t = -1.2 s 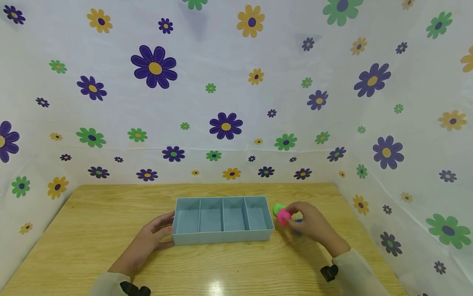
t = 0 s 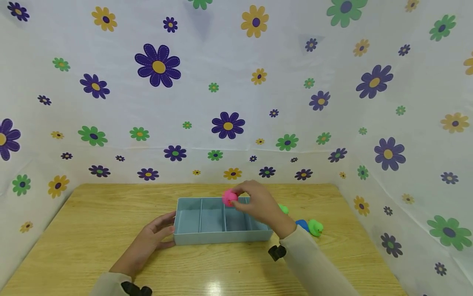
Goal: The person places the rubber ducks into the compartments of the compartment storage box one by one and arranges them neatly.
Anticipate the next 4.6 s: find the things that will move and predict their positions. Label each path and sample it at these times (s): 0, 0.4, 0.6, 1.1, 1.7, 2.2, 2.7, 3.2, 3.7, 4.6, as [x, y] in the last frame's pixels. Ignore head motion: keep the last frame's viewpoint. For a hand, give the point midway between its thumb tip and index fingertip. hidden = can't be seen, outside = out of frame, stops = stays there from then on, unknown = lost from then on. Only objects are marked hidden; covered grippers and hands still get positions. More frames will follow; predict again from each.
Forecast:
pink rubber duck: [230, 198] [205, 202] [196, 205] [189, 210] [187, 217] stops
right hand: [233, 198] [209, 201] [199, 204] [192, 209] [189, 215] [190, 216] [191, 217] [191, 217] [201, 202] [279, 194]

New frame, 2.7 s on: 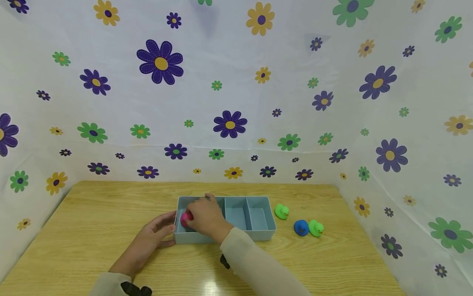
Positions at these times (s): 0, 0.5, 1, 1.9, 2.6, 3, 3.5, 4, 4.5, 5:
right hand: [191, 217] [191, 216] [202, 201] [280, 194] [282, 208] [281, 208] [281, 209] [281, 209] [282, 204] [280, 201]

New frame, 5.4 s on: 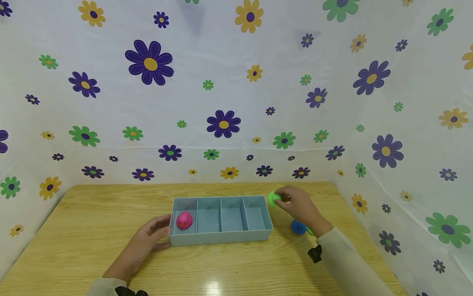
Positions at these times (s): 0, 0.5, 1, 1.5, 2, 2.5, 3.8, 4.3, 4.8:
green rubber duck: [274, 198] [271, 195] [262, 194] [248, 195] [227, 197] [212, 205] [208, 219] stops
right hand: [274, 198] [272, 195] [263, 193] [249, 194] [229, 196] [215, 204] [208, 214] [208, 215] [219, 203]

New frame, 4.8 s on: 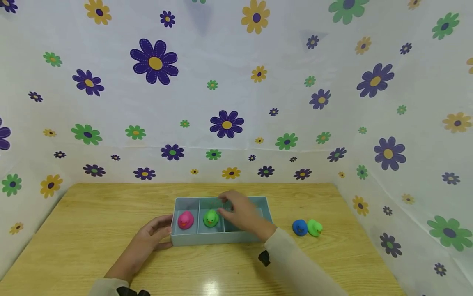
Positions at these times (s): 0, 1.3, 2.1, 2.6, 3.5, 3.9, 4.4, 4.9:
right hand: [221, 203] [298, 224] [296, 225] stops

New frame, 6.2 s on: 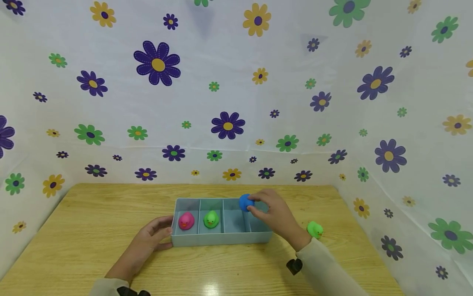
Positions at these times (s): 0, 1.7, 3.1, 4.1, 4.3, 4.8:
blue rubber duck: [246, 203] [235, 219] stops
right hand: [249, 203] [235, 215] [251, 207] [316, 228] stops

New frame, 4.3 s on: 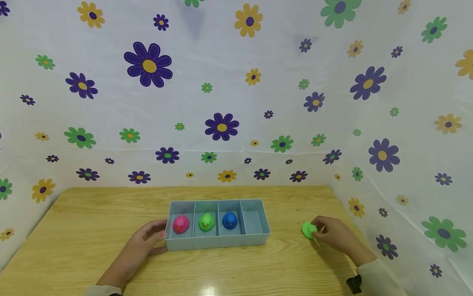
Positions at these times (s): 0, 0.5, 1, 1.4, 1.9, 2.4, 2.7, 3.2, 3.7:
green rubber duck: [309, 230] [309, 229] [308, 230] [308, 230] [307, 230] [292, 206] [275, 201] [256, 213] hidden
right hand: [309, 229] [310, 225] [308, 227] [308, 227] [307, 227] [294, 209] [279, 204] [258, 213] unknown

